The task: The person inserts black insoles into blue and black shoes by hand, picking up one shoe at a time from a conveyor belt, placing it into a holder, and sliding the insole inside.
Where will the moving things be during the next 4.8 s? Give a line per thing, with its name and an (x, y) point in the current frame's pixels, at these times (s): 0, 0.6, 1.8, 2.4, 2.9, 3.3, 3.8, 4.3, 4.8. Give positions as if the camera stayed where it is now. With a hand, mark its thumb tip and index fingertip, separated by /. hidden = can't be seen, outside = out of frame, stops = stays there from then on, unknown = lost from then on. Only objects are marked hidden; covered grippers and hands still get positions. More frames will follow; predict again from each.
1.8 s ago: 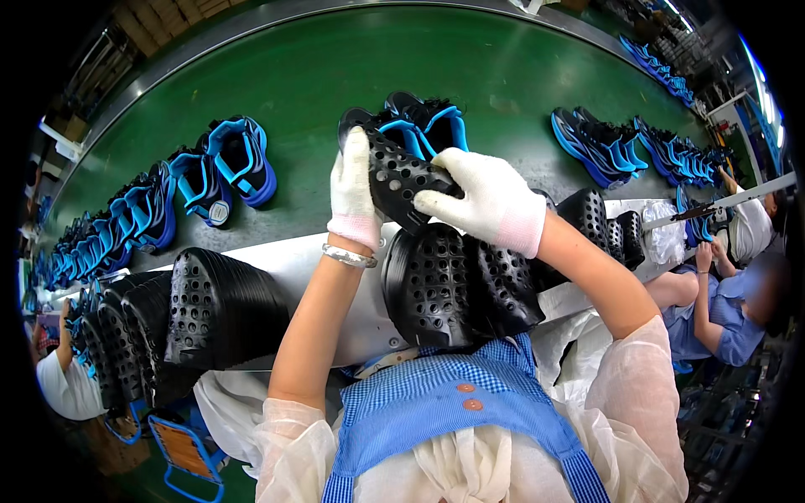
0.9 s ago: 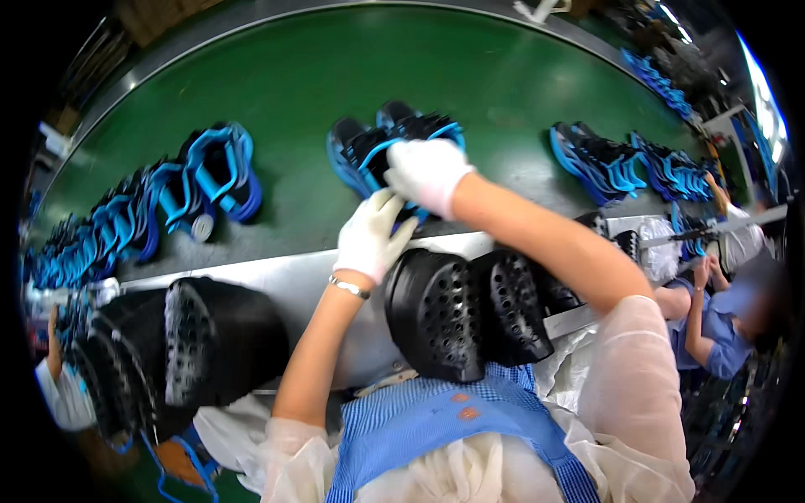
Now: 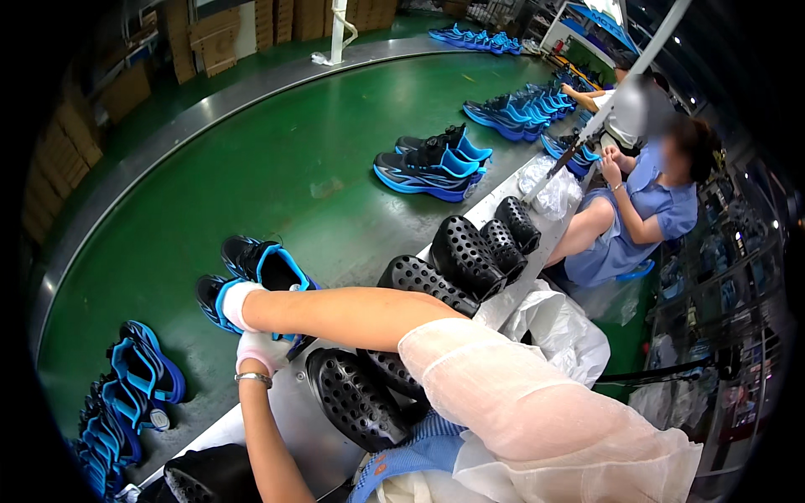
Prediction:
blue and black sneaker: (233, 308) (241, 316) (173, 341) stops
blue and black sneaker: (267, 264) (267, 264) (275, 276) (283, 277) (276, 284) (290, 284) (262, 274) (262, 274) (245, 295)
black perforated shoe insert: (517, 221) (517, 221) (517, 221) (521, 213) (535, 208) (430, 222) (298, 308) (276, 302) (293, 290)
left hand: (292, 337)/(276, 334) (275, 332)/(262, 344) (292, 307)/(283, 300) (303, 304)/(298, 298) (299, 313)/(293, 304) (313, 302)/(293, 259) (306, 324)/(297, 273) (276, 320)/(277, 303) (289, 315)/(279, 305)
right hand: (234, 319)/(229, 310) (483, 225)/(477, 210) (525, 237)/(539, 222) (525, 237)/(538, 221) (539, 232)/(553, 219) (464, 267)/(474, 233) (363, 338)/(363, 296) (332, 329)/(349, 302) (330, 298)/(347, 279)

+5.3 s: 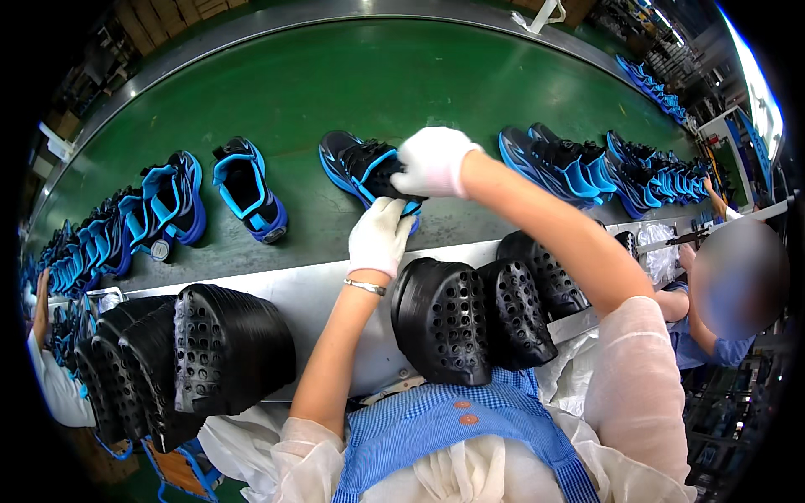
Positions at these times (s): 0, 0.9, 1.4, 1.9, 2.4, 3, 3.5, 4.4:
blue and black sneaker: (365, 176) (339, 180) (331, 180) (344, 186) (290, 170) (262, 179) stops
blue and black sneaker with round tag: (543, 170) (543, 170) (543, 170) (543, 170) (543, 170) (495, 169) (447, 149) (422, 173)
black perforated shoe insert: (596, 262) (596, 262) (596, 262) (596, 262) (596, 262) (594, 262) (597, 261) (612, 265)
left hand: (412, 219)/(405, 208) (398, 231)/(383, 230) (391, 230)/(374, 224) (393, 220)/(373, 231) (344, 189)/(334, 149) (557, 222)/(554, 188) (507, 160)/(480, 162) (432, 218)/(440, 183)
right hand: (399, 177)/(422, 172) (329, 154)/(339, 178) (328, 165)/(333, 173) (515, 227)/(511, 207) (632, 295)/(631, 287) (595, 305)/(614, 288) (590, 298)/(615, 281) (616, 296)/(634, 292)

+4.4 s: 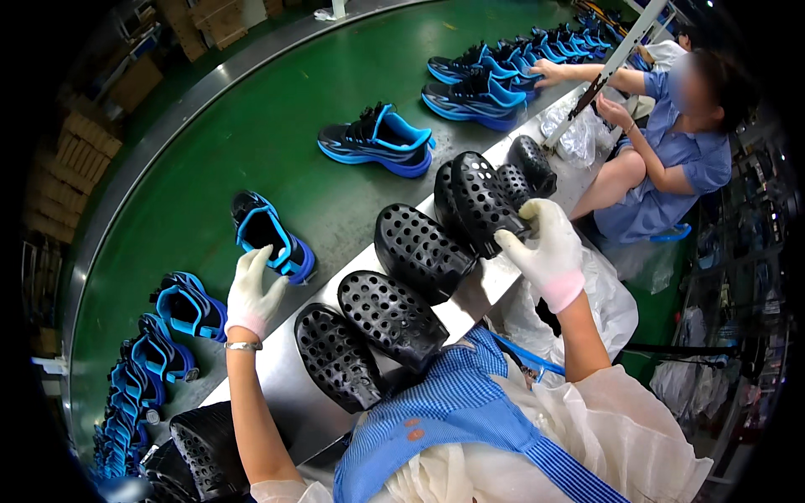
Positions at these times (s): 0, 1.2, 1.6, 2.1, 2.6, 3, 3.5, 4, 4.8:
blue and black sneaker with round tag: (272, 239) (264, 245) (260, 249) (206, 263) (206, 263) (230, 262) (237, 249) (240, 252) (236, 257)
black perforated shoe insert: (513, 186) (512, 199) (531, 178) (253, 299) (244, 304) (266, 259) hidden hidden hidden
left hand: (282, 282)/(270, 250) (277, 286)/(266, 260) (266, 285)/(254, 261) (210, 295)/(238, 252) (203, 297)/(228, 284) (277, 285)/(267, 274) (292, 265)/(288, 271) (294, 266)/(289, 267) (261, 272)/(250, 281)
right hand: (504, 235)/(527, 216) (516, 222)/(530, 200) (535, 205)/(558, 181) (295, 326)/(272, 268) (264, 317)/(278, 289) (269, 253)/(289, 230) (242, 253)/(248, 245) (214, 250)/(229, 243) (574, 179)/(575, 170)

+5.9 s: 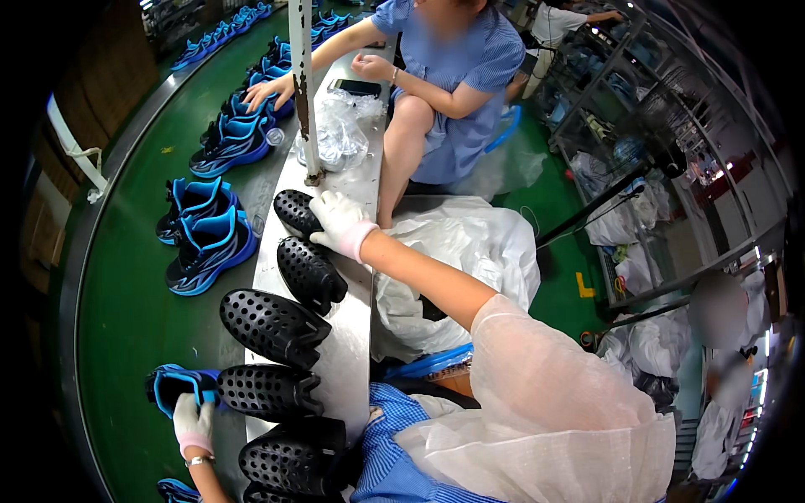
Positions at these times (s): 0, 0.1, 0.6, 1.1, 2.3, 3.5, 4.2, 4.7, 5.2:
blue and black sneaker: (186, 389) (190, 406) (195, 426) (195, 430) outside (186, 426) (185, 436) (183, 429) (208, 477)
black perforated shoe insert: (299, 214) (299, 217) (302, 219) (307, 219) outside hidden hidden hidden hidden
left hand: (208, 403)/(202, 403) (216, 429)/(208, 429) (221, 449)/(211, 441) (228, 458)/(209, 444) outside (235, 430)/(231, 425) (239, 433)/(233, 427) (215, 434)/(208, 433) (243, 485)/(241, 491)
right hand: (314, 239)/(318, 212) (314, 239)/(317, 212) (319, 239)/(318, 216) (327, 242)/(322, 210) outside/(214, 501) (184, 428)/(183, 416) (192, 453)/(192, 441) (196, 356)/(199, 348) (277, 326)/(277, 315)

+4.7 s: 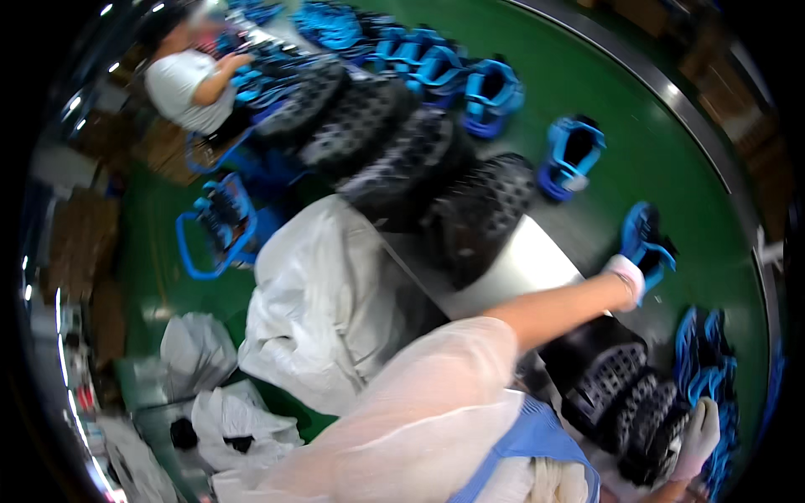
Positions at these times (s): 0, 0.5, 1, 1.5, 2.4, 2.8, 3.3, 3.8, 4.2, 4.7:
blue and black sneaker: (644, 245) (608, 226) (569, 159) (561, 153) stops
blue and black sneaker with round tag: (692, 358) (692, 358) (692, 358) (670, 322) (635, 257) (644, 242) stops
black perforated shoe insert: hidden (676, 447) (676, 447) (676, 447) (669, 446) (692, 433) (701, 319) (658, 313) (638, 314) (687, 305)
left hand: (634, 286)/(634, 275) (603, 277)/(593, 260) (572, 191)/(581, 167) (675, 367)/(687, 359) (629, 288)/(633, 279) (657, 262)/(647, 253) (666, 292)/(666, 285) (657, 248)/(662, 273) (658, 242)/(669, 254) (672, 347)/(686, 291)
right hand: (704, 404)/(702, 402) (671, 455)/(671, 454) (655, 460)/(660, 460) (625, 464)/(640, 463) (633, 465)/(642, 472) (664, 463)/(675, 466) (678, 355)/(696, 347) (676, 301)/(670, 292) (690, 291)/(681, 286) (697, 288)/(688, 277)

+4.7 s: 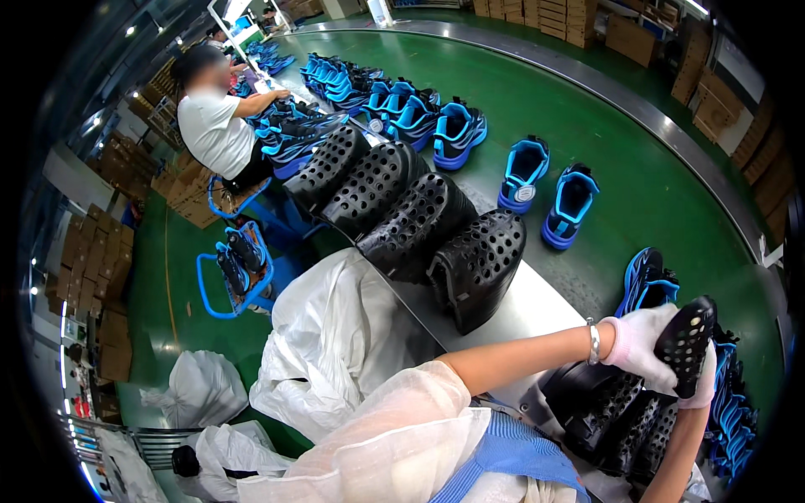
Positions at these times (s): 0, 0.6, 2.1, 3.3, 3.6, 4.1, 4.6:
blue and black sneaker with round tag: (646, 282) (646, 282) (635, 282) (624, 266) (625, 262) (584, 209) (568, 206)
left hand: (669, 386)/(683, 332) (700, 343)/(706, 299) (628, 343)/(623, 329) (615, 328)/(613, 320) (616, 311)/(612, 303) (586, 241)/(586, 235) (560, 251)/(561, 245)
right hand: (697, 326)/(688, 318) (690, 337)/(682, 325) (637, 301)/(638, 302) (637, 288)/(640, 292) (697, 385)/(696, 382) (673, 490)/(683, 483) (656, 499)/(658, 495)

